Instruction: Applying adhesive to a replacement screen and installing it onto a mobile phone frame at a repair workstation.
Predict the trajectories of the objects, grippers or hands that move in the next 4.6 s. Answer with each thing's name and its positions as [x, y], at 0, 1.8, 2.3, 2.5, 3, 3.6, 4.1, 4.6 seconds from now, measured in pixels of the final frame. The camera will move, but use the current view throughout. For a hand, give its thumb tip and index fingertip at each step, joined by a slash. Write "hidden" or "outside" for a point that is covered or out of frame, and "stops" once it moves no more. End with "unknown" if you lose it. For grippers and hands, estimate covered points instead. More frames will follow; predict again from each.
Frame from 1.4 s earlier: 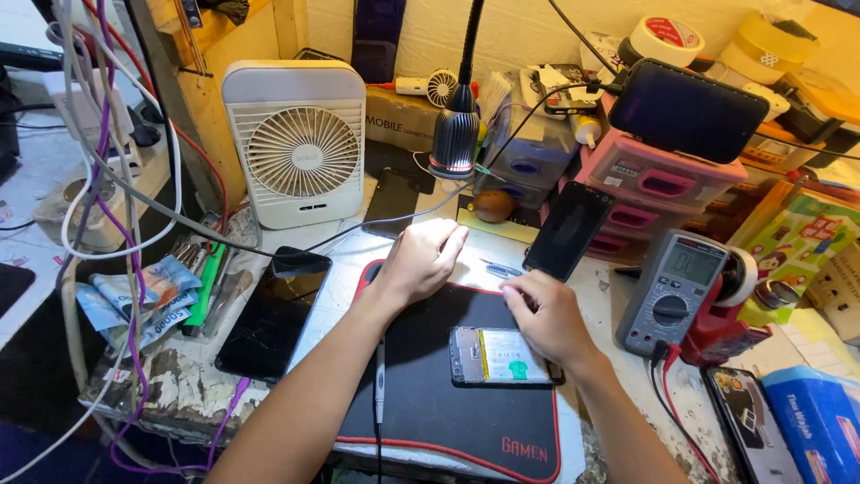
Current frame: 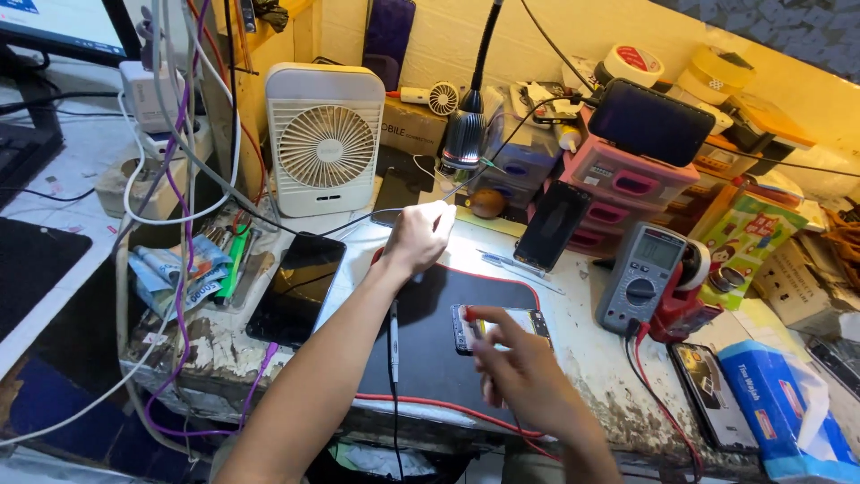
multimeter probe with red lead: [478, 331] [582, 318] [582, 318] [582, 318] [582, 318] [582, 318] [589, 323] [577, 296]
multimeter probe with black lead: [394, 342] [394, 342] [394, 342] [394, 342] [394, 342] [394, 342] [394, 342] [583, 286]
left hand: [447, 215]/[441, 233] [460, 218]/[455, 244] [459, 222]/[450, 241] [456, 224]/[451, 246] [458, 226]/[453, 247] [459, 229]/[438, 248] [459, 231]/[437, 247] [449, 231]/[445, 243]
right hand: [475, 342]/[460, 319] [605, 437]/[595, 443] outside outside/[552, 483] outside/[524, 478] [605, 479]/outside [632, 442]/[627, 432] [583, 325]/[590, 320]

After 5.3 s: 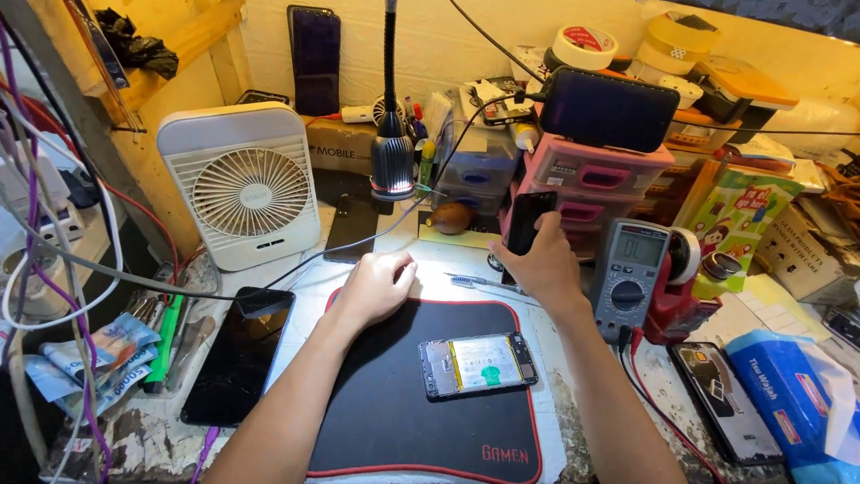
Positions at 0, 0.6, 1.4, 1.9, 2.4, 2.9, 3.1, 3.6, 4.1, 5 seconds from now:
metal tweezers: [484, 281] [484, 281] [484, 281] [468, 278] [483, 270] [458, 285] [457, 287] [474, 271] [474, 273] [468, 313]
left hand: [411, 266]/[410, 276] [411, 266]/[412, 277] [413, 267]/[414, 275] [431, 272]/[438, 257] [436, 290]/[447, 292] [390, 261]/[403, 263] [391, 261]/[402, 264] [424, 291]/[433, 276] [429, 287]/[436, 285] [404, 277]/[423, 272]
right hand: [492, 241]/[537, 227] [525, 236]/[567, 230] [498, 282]/[496, 289] [476, 270]/[470, 264] [465, 271]/[490, 247] [447, 290]/[461, 260] [447, 291]/[460, 261] [464, 276]/[487, 246] [459, 278]/[483, 248] [451, 318]/[460, 270]

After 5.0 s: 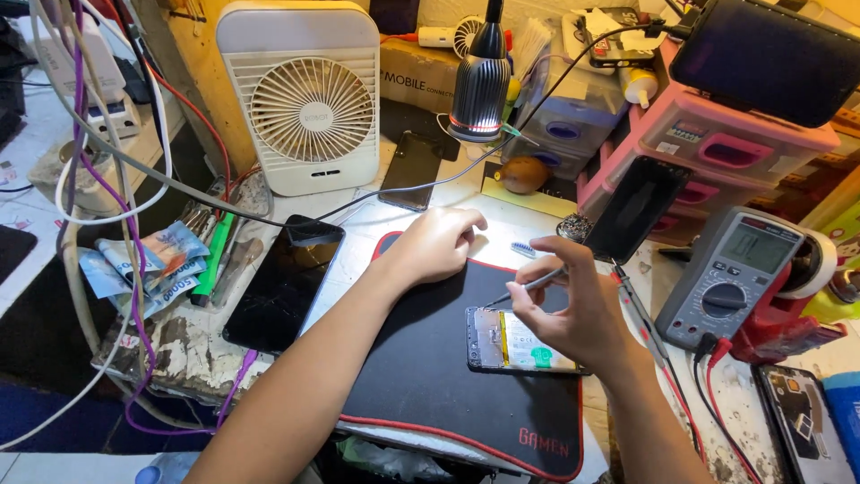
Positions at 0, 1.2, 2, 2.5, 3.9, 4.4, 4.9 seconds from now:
metal tweezers: [527, 286] [523, 304] [522, 302] [522, 304] [517, 301] [550, 249] [520, 247]
left hand: [461, 234]/[482, 233] [464, 235]/[481, 236] [465, 235]/[480, 236] [464, 237]/[478, 238] [465, 236]/[477, 237] [467, 240]/[478, 240] [436, 201]/[449, 206]
right hand: [511, 291]/[533, 240] [516, 314]/[509, 270] [506, 320]/[508, 276] [515, 320]/[504, 284] [517, 322]/[510, 285] [535, 260]/[555, 232] [509, 253]/[529, 235]

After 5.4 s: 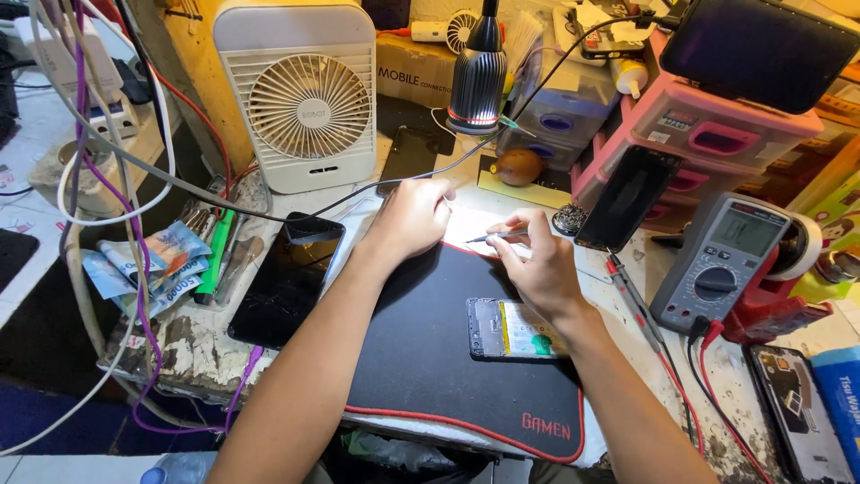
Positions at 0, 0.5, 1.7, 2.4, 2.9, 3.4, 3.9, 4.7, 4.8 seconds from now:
metal tweezers: [500, 235] [517, 231] [547, 222] [560, 225] [504, 302] [503, 303] [503, 303] [487, 305] [491, 302]
left hand: [439, 200]/[451, 201] [463, 233]/[473, 222] [484, 229]/[490, 227] [480, 250]/[501, 225] [460, 224]/[476, 225] stops
right hand: [494, 240]/[507, 225] [511, 240]/[534, 216] [528, 225]/[565, 205] [543, 226]/[585, 200] [497, 309]/[494, 275] [494, 319]/[485, 280] [493, 320]/[485, 279] [478, 328]/[475, 292] [477, 317]/[484, 297]

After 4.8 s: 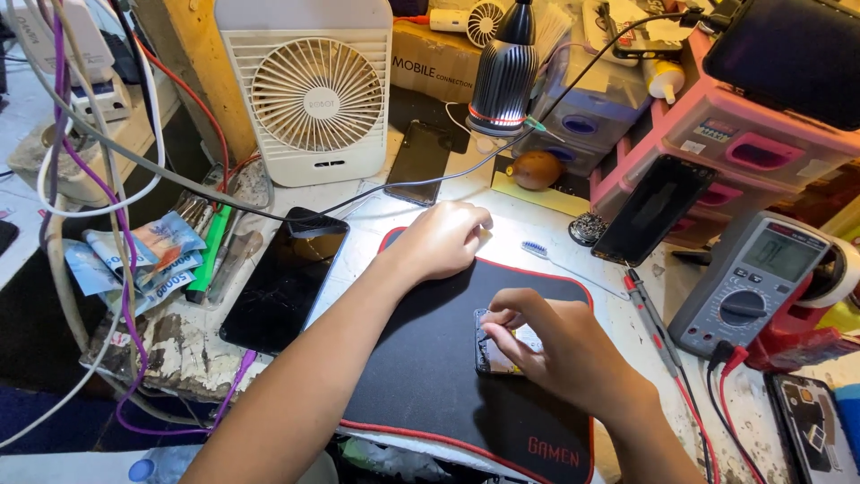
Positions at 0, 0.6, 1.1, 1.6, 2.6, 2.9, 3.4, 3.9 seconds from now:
metal tweezers: [504, 320] [506, 320] [502, 319] [566, 243] [559, 228] [539, 227] [532, 225] [524, 234]
left hand: [474, 232]/[483, 232] [478, 232]/[485, 234] [474, 232]/[487, 233] [491, 242]/[509, 242] [493, 219]/[498, 220] [489, 209]/[490, 212] [488, 202]/[488, 204] [479, 217]/[482, 213]
right hand: [488, 335]/[498, 314] [494, 339]/[509, 311] [490, 332]/[513, 311] [556, 241]/[593, 224] [575, 227]/[579, 222] [558, 237]/[551, 230] [548, 242]/[544, 236] [543, 249]/[539, 241]

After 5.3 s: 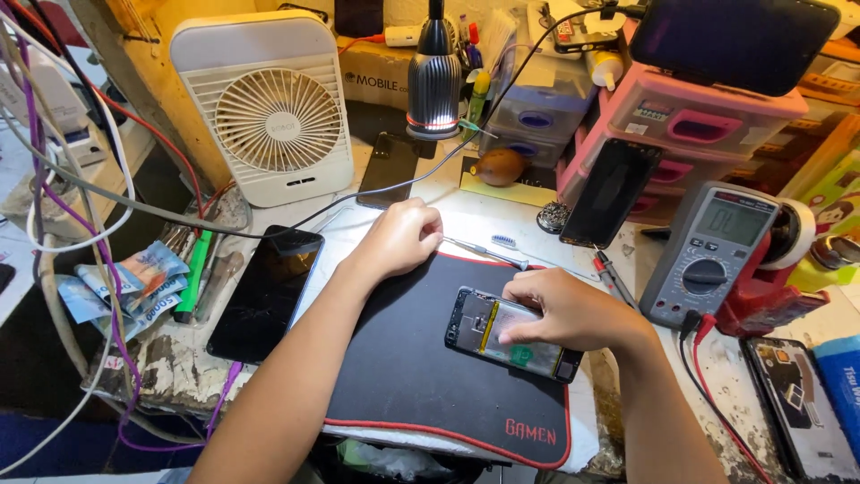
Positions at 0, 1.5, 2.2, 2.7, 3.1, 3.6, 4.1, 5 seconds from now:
opened phone with exposed battery: [512, 335] [497, 241] [491, 252] [493, 257] [497, 265] [505, 249] [494, 258] [471, 319]
left hand: [438, 236]/[434, 239] [499, 249]/[498, 235] [462, 198]/[470, 204] [458, 193]/[468, 210] [459, 199]/[467, 208] [466, 202]/[484, 198] [475, 203]/[495, 206] [496, 252]/[496, 270]
right hand: [498, 338]/[519, 323] [516, 232]/[522, 254] [502, 238]/[513, 268] [505, 238]/[515, 271] [509, 238]/[517, 269] [515, 230]/[517, 256] [503, 236]/[507, 257] [513, 256]/[510, 273]

